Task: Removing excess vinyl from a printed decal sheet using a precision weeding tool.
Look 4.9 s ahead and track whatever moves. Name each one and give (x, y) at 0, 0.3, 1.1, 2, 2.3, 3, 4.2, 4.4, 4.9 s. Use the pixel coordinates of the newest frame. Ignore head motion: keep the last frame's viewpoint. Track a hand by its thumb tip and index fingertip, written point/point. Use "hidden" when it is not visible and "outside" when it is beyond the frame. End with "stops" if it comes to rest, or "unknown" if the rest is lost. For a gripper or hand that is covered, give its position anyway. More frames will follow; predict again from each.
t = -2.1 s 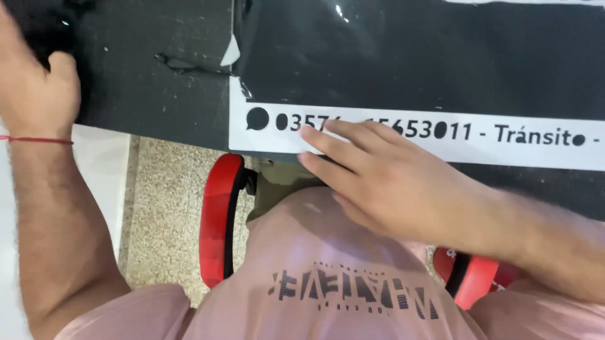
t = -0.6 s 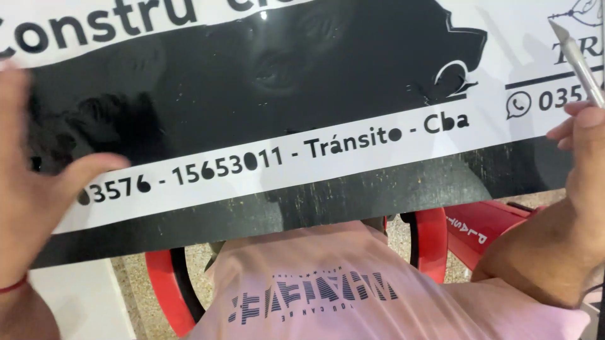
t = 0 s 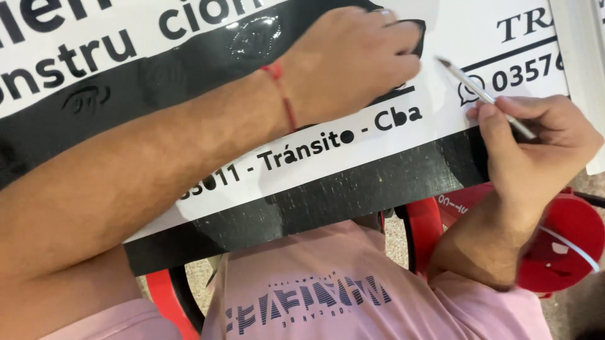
silver craft knife: (487, 97) (480, 93) (463, 97) (444, 83) stops
black excess vinyl piece: (189, 80) (184, 84) (181, 107) (129, 103) (130, 95) (195, 94) (213, 104) (195, 73) (121, 113)
left hand: (398, 66)/(390, 77) (339, 75)/(344, 85) (148, 66)/(151, 72) (168, 141)/(175, 149) (170, 152)/(174, 153) (215, 117)/(196, 42) (215, 122)/(240, 71) (185, 120)/(219, 91) (33, 38)/(139, 54)
right hand: (486, 98)/(499, 106) (478, 98)/(495, 100) (475, 99)/(476, 105) outside outside (304, 54)/(302, 43) (306, 60)/(299, 43) (309, 59)/(300, 44) (308, 57)/(301, 47)

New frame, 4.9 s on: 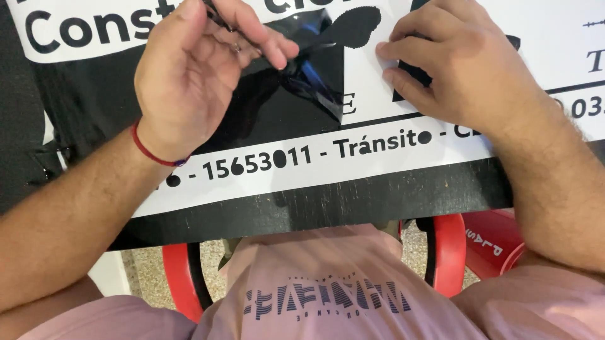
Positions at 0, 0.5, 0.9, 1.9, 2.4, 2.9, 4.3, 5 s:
black excess vinyl piece: (260, 90) (288, 106) (284, 97) (249, 92) (262, 100) (250, 97) (182, 91) (178, 91)
left hand: (190, 5)/(265, 37) (257, 101)/(320, 75) (258, 45)/(255, 78) (216, 74)/(235, 78) (216, 65)/(227, 80) (208, 63)/(223, 74) (127, 48)/(161, 44) (109, 45)/(154, 42)
right hand: (387, 66)/(384, 56) (387, 65)/(384, 53) (346, 125)/(334, 110) (341, 39)/(337, 11) (286, 46)/(281, 32) (304, 55)/(266, 43) (300, 138)/(283, 103) (299, 133)/(285, 97)

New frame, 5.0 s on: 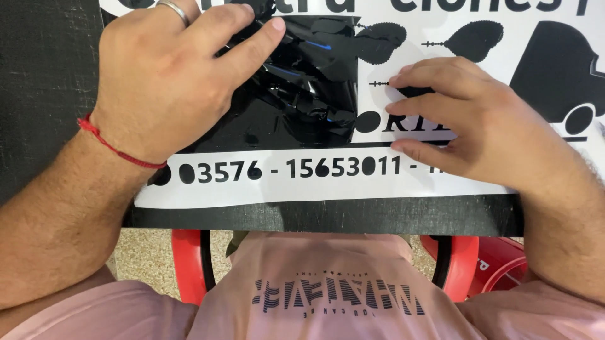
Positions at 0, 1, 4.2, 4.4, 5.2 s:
left hand: (225, 21)/(274, 27) (258, 47)/(286, 54) (242, 33)/(270, 44) (241, 28)/(269, 44) (242, 35)/(269, 45)
right hand: (395, 147)/(393, 109) (361, 41)/(366, 27) (438, 29)/(421, 31) (392, 44)/(374, 29) (451, 31)/(408, 15)

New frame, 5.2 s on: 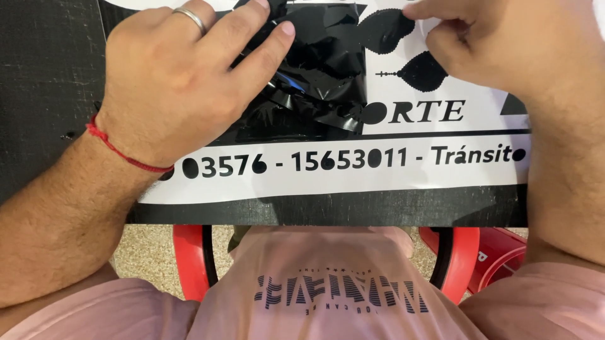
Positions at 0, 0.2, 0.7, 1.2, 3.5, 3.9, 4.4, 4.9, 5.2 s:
silver craft knife: hidden hidden hidden hidden outside (484, 62) (370, 20) stops
black excess vinyl piece: (298, 80) (296, 80) (268, 80) (245, 77) (245, 81) (242, 83) (237, 81) stops
left hand: (253, 23)/(281, 34) (252, 20)/(277, 33) (214, 20)/(214, 46) (184, 13)/(195, 32) (133, 57)/(193, 21) (134, 58)/(195, 23) (141, 54)/(200, 29) (142, 50)/(203, 31) (138, 53)/(201, 30)
right hand: (461, 19)/(417, 3) (438, 20)/(410, 5) (369, 77)/(379, 31) (364, 74)/(371, 37) (594, 144)/(604, 138) (502, 66)/(499, 56) (390, 11)/(384, 16) (390, 17)/(381, 16) (395, 11)/(380, 15)

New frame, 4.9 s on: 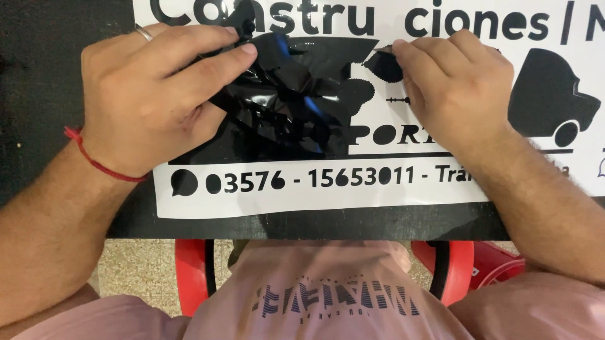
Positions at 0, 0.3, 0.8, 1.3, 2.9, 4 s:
silver craft knife: (387, 48) (386, 47) (383, 48) (371, 58) (359, 142) (351, 155)
black excess vinyl piece: (274, 99) (274, 97) (277, 96) (275, 97) (228, 98) (179, 103)
left hand: (189, 69)/(248, 54) (184, 72)/(246, 54) (185, 72)/(247, 53) (186, 72)/(246, 52) (136, 80)/(127, 63) (62, 85)/(65, 64)
right hand: (406, 46)/(398, 45) (412, 41)/(398, 44) (403, 44)/(398, 42) (390, 52)/(381, 53) (344, 159)/(334, 130) (361, 153)/(320, 119)

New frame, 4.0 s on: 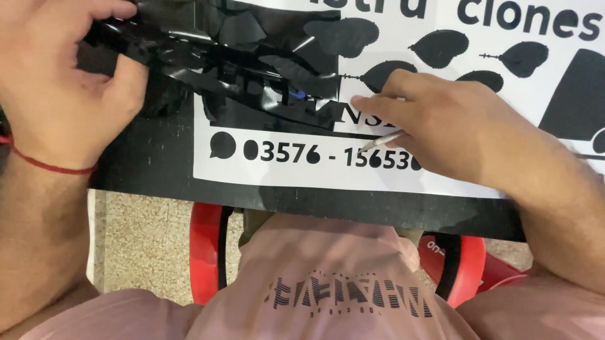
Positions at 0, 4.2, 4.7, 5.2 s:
silver craft knife: (388, 138) outside outside outside
right hand: (398, 138)/(361, 99) outside/(573, 46) outside/(595, 30) outside/(594, 47)

